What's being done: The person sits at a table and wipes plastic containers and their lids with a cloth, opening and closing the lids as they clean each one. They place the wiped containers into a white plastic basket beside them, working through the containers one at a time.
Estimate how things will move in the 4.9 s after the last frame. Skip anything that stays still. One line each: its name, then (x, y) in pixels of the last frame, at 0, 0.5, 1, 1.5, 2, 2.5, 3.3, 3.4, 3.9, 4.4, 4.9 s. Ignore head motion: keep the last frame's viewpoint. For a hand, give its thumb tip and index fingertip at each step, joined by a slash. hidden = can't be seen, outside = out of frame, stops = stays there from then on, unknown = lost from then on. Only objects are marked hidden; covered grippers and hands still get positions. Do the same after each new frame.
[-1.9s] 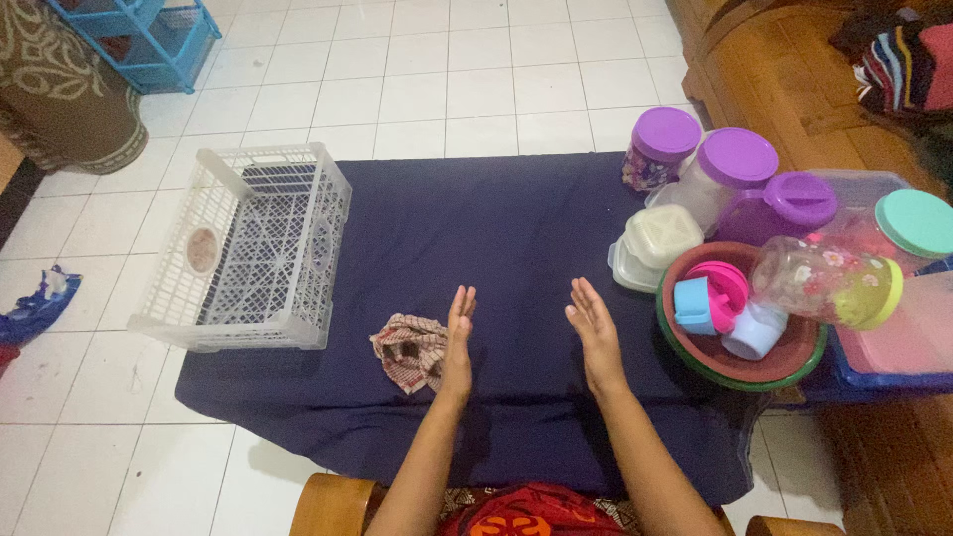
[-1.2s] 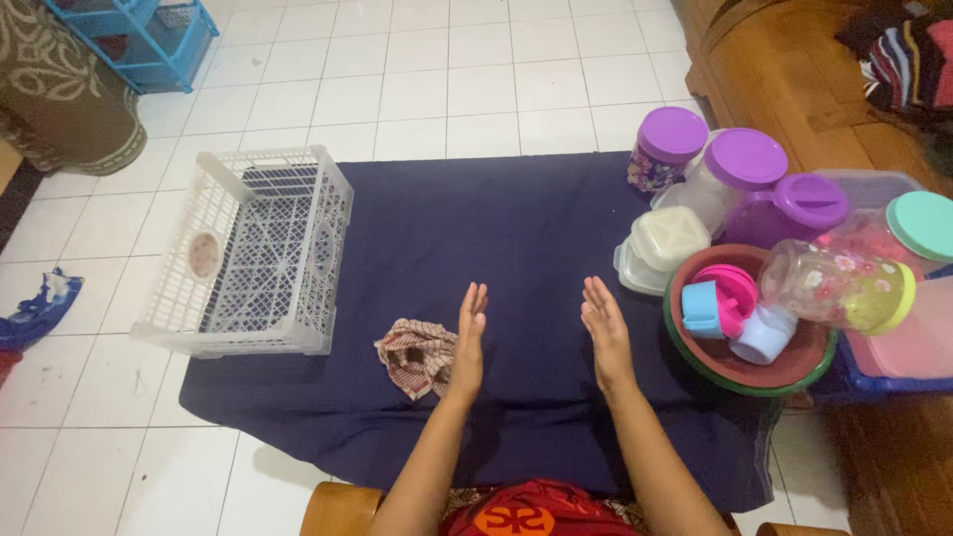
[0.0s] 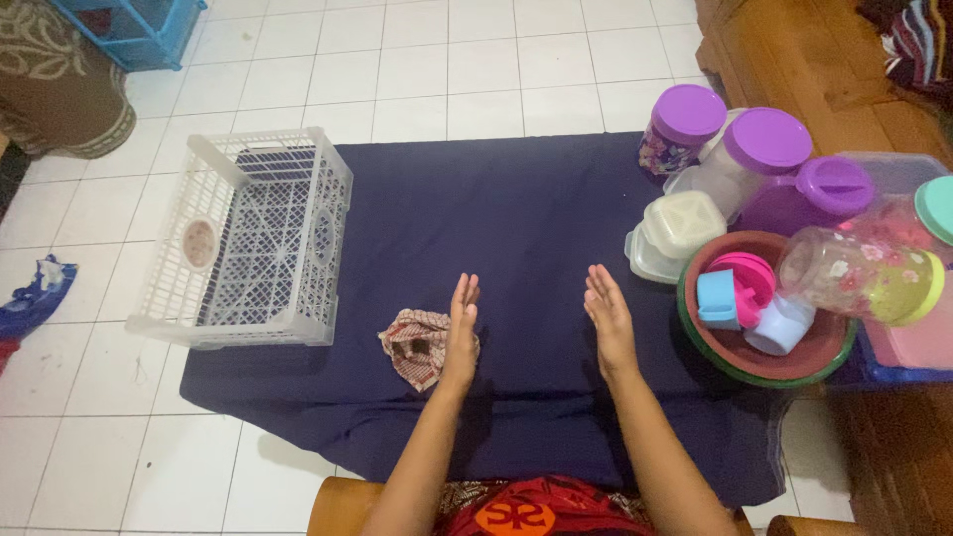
clear square lid: hidden hidden hidden hidden (578, 268) (529, 301) (531, 304) (532, 303) (540, 303) (579, 282) (591, 282)
small square plastic container: (683, 223) (683, 223) (683, 223) (671, 212) (595, 261) (527, 309) (522, 312) (523, 311) (528, 309) (524, 299) (511, 301)
left hand: (471, 302)/(464, 272) (470, 291)/(460, 268) (461, 294)/(452, 268) (535, 270)/(522, 246) (553, 287)/(530, 257) (508, 298)/(499, 272) (512, 312)/(504, 278) (513, 311)/(507, 277) (520, 308)/(516, 276) (492, 288)/(497, 270) (474, 294)/(482, 275)
right hand: (590, 291)/(599, 267) (588, 286)/(597, 263) (609, 243)/(646, 207) (632, 242)/(662, 184) (601, 269)/(603, 232) (568, 288)/(558, 274) (515, 350)/(524, 291) (517, 348)/(526, 291) (526, 343)/(535, 291) (589, 288)/(588, 272) (595, 301)/(638, 275)

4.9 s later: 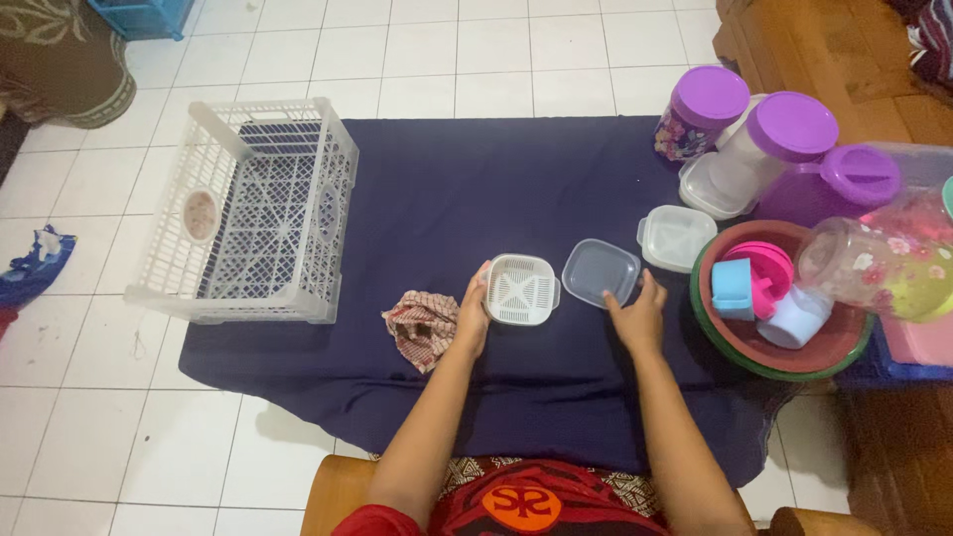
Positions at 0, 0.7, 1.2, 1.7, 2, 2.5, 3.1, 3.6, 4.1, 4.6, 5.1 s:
red checkered cloth: (421, 328) (421, 328) (421, 328) (421, 342) (464, 308) (551, 281) (570, 264) (575, 277) (568, 280) stops
clear square lid: (600, 274) (598, 274) (546, 272) (396, 272) (405, 266) (532, 275) (543, 294) (554, 306) (540, 295) (536, 302) (532, 297)
small square plastic container: (521, 290) (511, 290) (496, 290) stops
white slotted strainer insert: (521, 289) (512, 288) (502, 288) stops
left hand: (482, 282)/(490, 263) (482, 279)/(472, 262) (541, 306)/(520, 253) (374, 281)/(368, 276) (380, 278)/(375, 260) (518, 294)/(523, 270) (529, 294)/(533, 269) (539, 302)/(541, 278) (530, 300)/(535, 272) (524, 309)/(528, 278) (517, 303)/(525, 274)
right hand: (604, 293)/(648, 268) (568, 309)/(578, 286) (552, 292)/(558, 286) (435, 375)/(414, 326) (494, 314)/(482, 290) (550, 284)/(556, 240) (561, 278)/(578, 238) (568, 267)/(585, 239) (551, 273)/(554, 254) (545, 257)/(544, 248) (552, 256)/(553, 245)

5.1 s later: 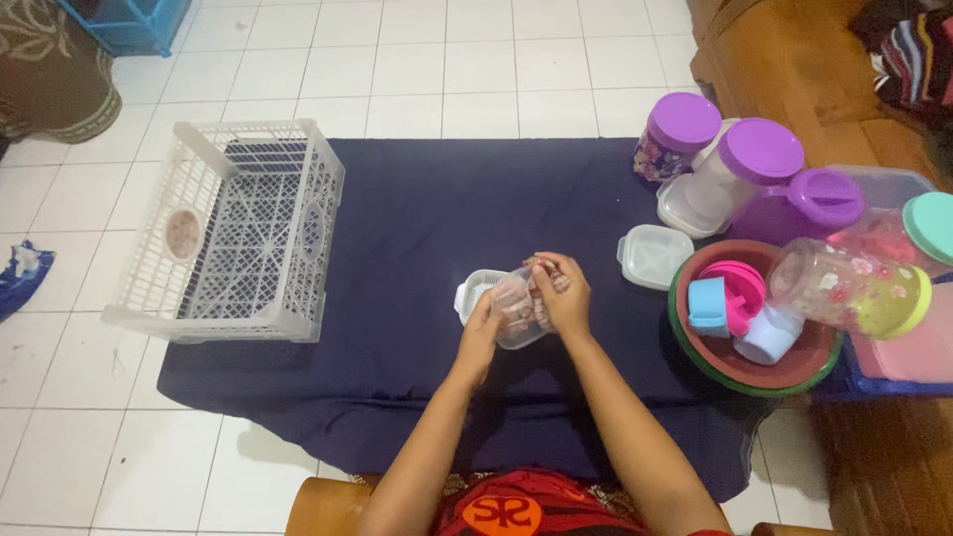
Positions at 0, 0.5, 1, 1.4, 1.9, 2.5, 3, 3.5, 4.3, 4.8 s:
red checkered cloth: (545, 290) (551, 319) (545, 293) (515, 294) (517, 302) (513, 289) (505, 312) (510, 327) (500, 320) (508, 298)
clear square lid: (518, 308) (504, 306) (518, 300) (508, 313) (507, 311) (506, 303) (509, 287) (506, 288) (490, 297) (500, 308)
left hand: (504, 314)/(511, 285) (482, 284)/(485, 272) (483, 286)/(492, 263) (490, 291)/(501, 270) (494, 293)/(507, 271) (482, 284)/(492, 260) (481, 281)/(492, 258) (472, 284)/(482, 261) (460, 289)/(468, 266) (487, 299)/(485, 270)
right hand: (538, 268)/(539, 257) (536, 317)/(535, 287) (545, 284)/(543, 253) (517, 304)/(510, 275) (517, 307)/(508, 281) (523, 300)/(512, 274) (508, 316)/(490, 290) (514, 331)/(500, 304) (504, 330)/(491, 304) (512, 308)/(503, 281)

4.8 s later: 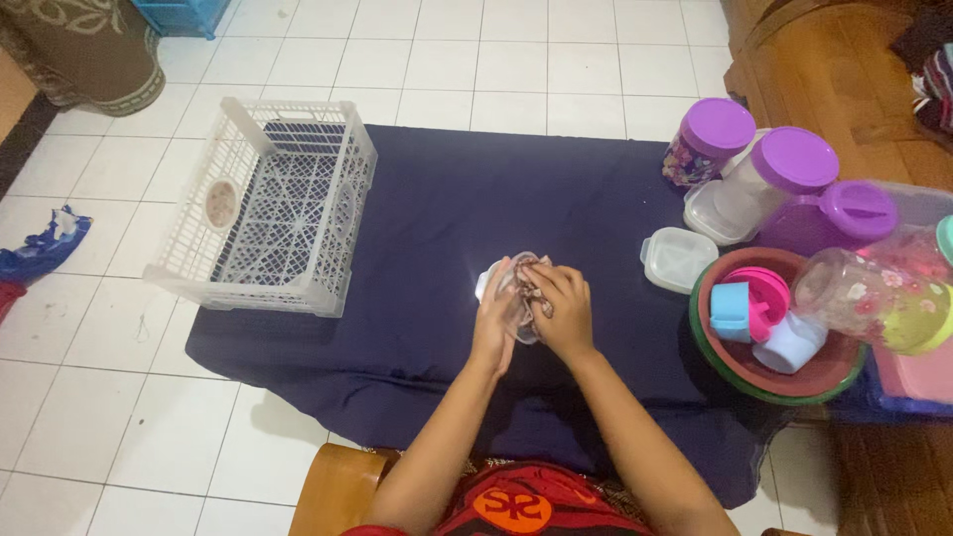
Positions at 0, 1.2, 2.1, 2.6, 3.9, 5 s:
red checkered cloth: (532, 286) (566, 312) (558, 319) (529, 323) (580, 325) (548, 281)
clear square lid: (520, 299) (455, 257) (268, 247) (326, 271) stops
white slotted strainer insert: (503, 287) (503, 287) (503, 287) (503, 287) (518, 290) (525, 301)
white plastic basket: (272, 208) (272, 208) (272, 208) (315, 219) (337, 227) (337, 227)
left hand: (510, 287)/(509, 260) (421, 258)/(418, 253) (336, 250)/(314, 238) (372, 268)/(369, 251) (532, 329)/(530, 323) (508, 279)/(529, 283)
right hand: (533, 299)/(526, 271) (555, 296)/(558, 282) (549, 300)/(553, 284) (521, 307)/(525, 291) (567, 339)/(585, 293) (535, 276)/(547, 263)

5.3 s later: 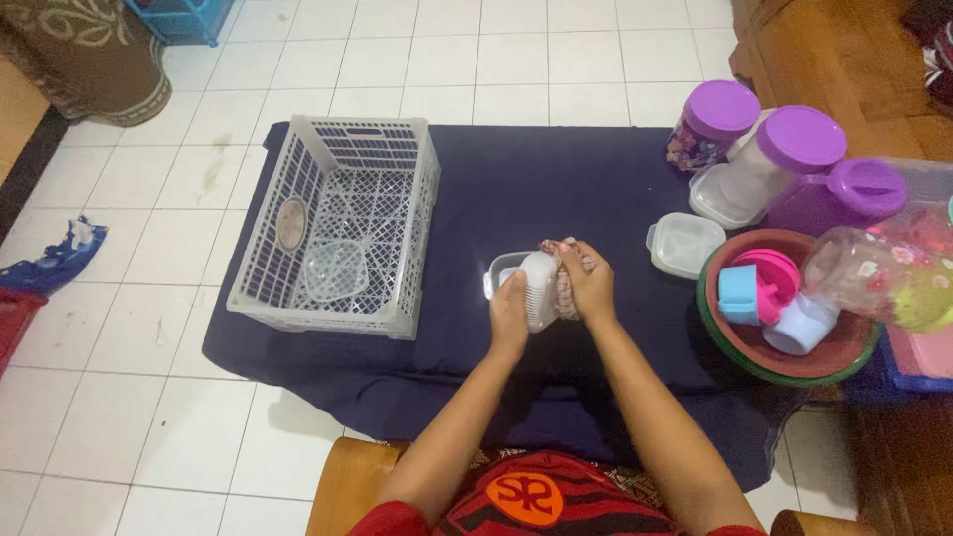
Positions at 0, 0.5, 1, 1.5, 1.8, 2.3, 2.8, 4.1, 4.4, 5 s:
red checkered cloth: (566, 277) (562, 278) (535, 283) (589, 297) (571, 297) (575, 250) (548, 286) (540, 285) (541, 282) (553, 266)
white slotted strainer insert: (539, 290) (536, 290) (515, 260) (538, 294) (534, 279) (540, 280) (556, 273) (555, 276) (541, 292) (542, 293)
left hand: (518, 277)/(539, 283) (517, 271)/(536, 276) (478, 262)/(516, 253) (502, 264)/(521, 274) (501, 270)/(517, 275) (515, 275)/(517, 252) (522, 268)/(527, 251) (515, 268)/(528, 255) (520, 276)/(529, 260) (530, 280)/(533, 260)
right hand: (559, 245)/(550, 244) (553, 235)/(539, 240) (515, 302)/(523, 278) (572, 264)/(563, 260) (558, 285)/(565, 271) (564, 255)/(594, 224) (533, 306)/(525, 275) (533, 301)/(520, 281) (545, 290)/(536, 268) (549, 283)/(540, 274)

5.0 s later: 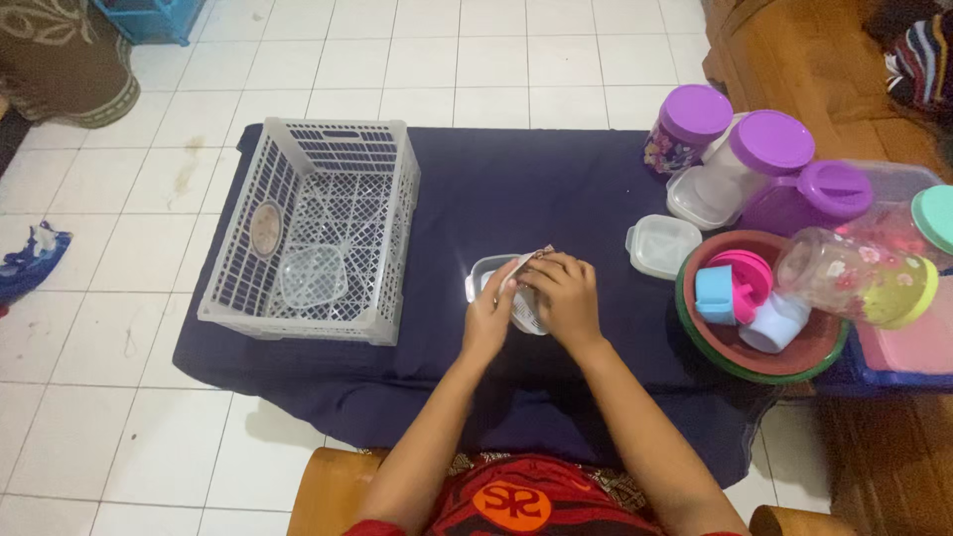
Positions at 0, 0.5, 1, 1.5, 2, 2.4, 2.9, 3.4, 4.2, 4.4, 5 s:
red checkered cloth: (536, 268) (529, 291) (532, 289) (532, 285) (528, 273) (532, 286) (522, 289) (565, 299) (540, 301) (552, 281) (536, 276)
white slotted strainer insert: (526, 295) (540, 285) (529, 288) (538, 277) (526, 278) (528, 276) (530, 274) (534, 303) (523, 266) (525, 275) (513, 301)
left hand: (513, 282)/(516, 262) (504, 282)/(509, 264) (512, 284)/(513, 262) (510, 284)/(512, 259) (503, 285)/(506, 260) (500, 285)/(505, 260) (495, 280)/(502, 261) (492, 274)/(504, 261) (518, 286)/(517, 275) (531, 299)/(527, 279) (528, 312)/(522, 284)
right hand: (532, 285)/(523, 276) (524, 298)/(511, 277) (534, 288)/(527, 264) (527, 291)/(523, 264) (528, 286)/(527, 254) (541, 296)/(530, 269) (528, 302)/(517, 282) (536, 316)/(536, 291) (540, 294)/(540, 281) (555, 271)/(549, 264) (528, 288)/(522, 279)

